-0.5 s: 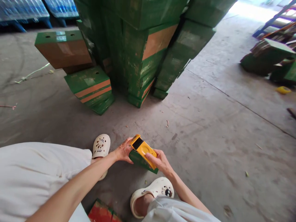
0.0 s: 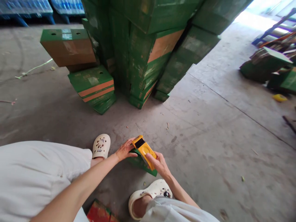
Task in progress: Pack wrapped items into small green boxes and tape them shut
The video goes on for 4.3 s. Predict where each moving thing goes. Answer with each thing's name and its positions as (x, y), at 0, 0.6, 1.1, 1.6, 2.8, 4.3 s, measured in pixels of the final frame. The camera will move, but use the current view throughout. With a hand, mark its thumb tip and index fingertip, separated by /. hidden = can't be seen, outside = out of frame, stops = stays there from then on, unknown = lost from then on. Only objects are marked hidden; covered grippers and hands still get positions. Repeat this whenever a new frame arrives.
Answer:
yellow tape dispenser: (145, 152) (147, 150) (143, 153) (143, 154) (146, 155) (147, 158)
left hand: (137, 156)/(139, 144) (134, 166)/(138, 149) (136, 159)/(137, 144) (134, 139)/(134, 143) (134, 145)/(134, 147) (124, 142)/(125, 144)
right hand: (145, 153)/(146, 158) (148, 150)/(148, 156) (144, 155)/(144, 159) (145, 154)/(146, 161) (144, 152)/(150, 159) (147, 156)/(155, 163)

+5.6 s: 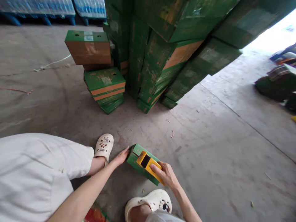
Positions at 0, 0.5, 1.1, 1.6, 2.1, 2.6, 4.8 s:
small green cardboard box: (141, 162) (142, 166) (144, 169) (142, 168) (142, 161) (143, 161) (146, 165)
yellow tape dispenser: (151, 166) (151, 167) (147, 161) (148, 153) (155, 173) (163, 178) (159, 177)
right hand: (151, 164)/(158, 172) (151, 165)/(159, 172) (145, 160)/(155, 167) (147, 150)/(151, 159) (153, 172)/(163, 178) (160, 175)/(171, 182) (156, 175)/(163, 178)

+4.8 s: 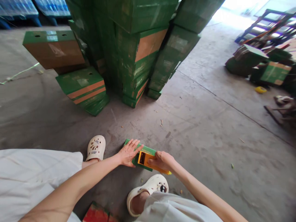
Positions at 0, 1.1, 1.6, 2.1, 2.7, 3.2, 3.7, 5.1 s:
small green cardboard box: (141, 155) (140, 157) (139, 157) (132, 154) (132, 156) (132, 156) (138, 159) (138, 152)
yellow tape dispenser: (152, 162) hidden hidden (166, 175) (191, 196) (176, 183) (166, 173) (171, 166)
left hand: (135, 167)/(143, 146) (133, 164)/(142, 148) (132, 165)/(143, 148) (142, 171)/(152, 154) (140, 172)/(152, 155) (141, 172)/(152, 154) (123, 163)/(136, 145) (126, 138)/(124, 139)

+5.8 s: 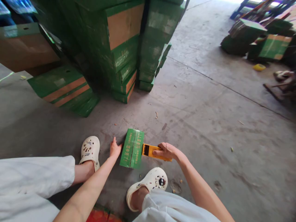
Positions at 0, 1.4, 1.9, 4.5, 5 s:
small green cardboard box: (132, 148) (122, 144) (128, 145) (120, 142) (119, 142)
yellow tape dispenser: (156, 152) (132, 147) (144, 162) (155, 170) (160, 171)
left hand: (122, 141)/(119, 137) (121, 151)/(112, 134) (126, 154)/(121, 136) (117, 146)/(113, 133) (115, 144)/(113, 132)
right hand: (153, 152)/(161, 154) (129, 148)/(134, 149) (143, 163)/(149, 167) (153, 170)/(159, 175) (156, 169)/(163, 174)

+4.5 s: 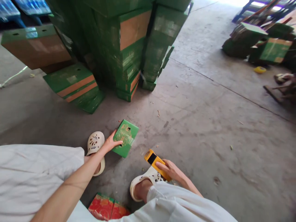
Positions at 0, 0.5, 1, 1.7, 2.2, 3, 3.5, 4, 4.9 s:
small green cardboard box: (125, 138) (125, 136) (124, 137) (120, 133) (120, 133) (123, 129) (120, 125) (126, 127) (133, 135)
yellow tape dispenser: (158, 164) (163, 164) (156, 158) (141, 146) (141, 154) (143, 148) (130, 138) (136, 135) (153, 148)
left hand: (122, 141)/(118, 129) (120, 140)/(118, 128) (119, 138)/(116, 127) (114, 141)/(112, 125) (113, 142)/(117, 131) (115, 131)/(114, 119) (111, 125)/(109, 117) (120, 136)/(116, 117) (126, 142)/(124, 125)
right hand: (156, 163)/(161, 169) (160, 161)/(165, 166) (151, 157)/(161, 161) (137, 146)/(144, 151) (136, 154)/(144, 157) (141, 145)/(144, 152) (128, 136)/(131, 140) (133, 134)/(136, 141) (148, 145)/(154, 153)

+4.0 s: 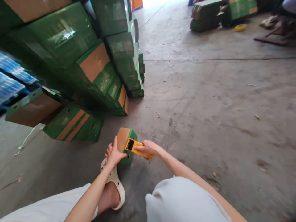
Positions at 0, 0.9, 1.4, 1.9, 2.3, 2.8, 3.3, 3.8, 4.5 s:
small green cardboard box: (125, 145) (135, 150) (133, 149) (134, 147) (73, 117) (41, 113) (36, 110) (44, 112) (30, 118)
yellow tape dispenser: (138, 149) (161, 156) (158, 149) (160, 152) (152, 140) (124, 151) (122, 156) (132, 156) (111, 135)
left hand: (125, 155)/(115, 138) (134, 159)/(126, 142) (132, 150)/(124, 140) (135, 145)/(124, 133) (86, 121)/(74, 98) (71, 121)/(69, 106) (59, 109)/(55, 98) (57, 114)/(49, 102) (109, 135)/(127, 133)
right hand: (134, 149)/(142, 154) (155, 155)/(165, 161) (154, 148)/(162, 150) (155, 147)/(163, 154) (146, 137)/(158, 141) (130, 146)/(141, 145) (128, 150)/(138, 150) (137, 152)/(148, 152) (120, 141)/(131, 138)

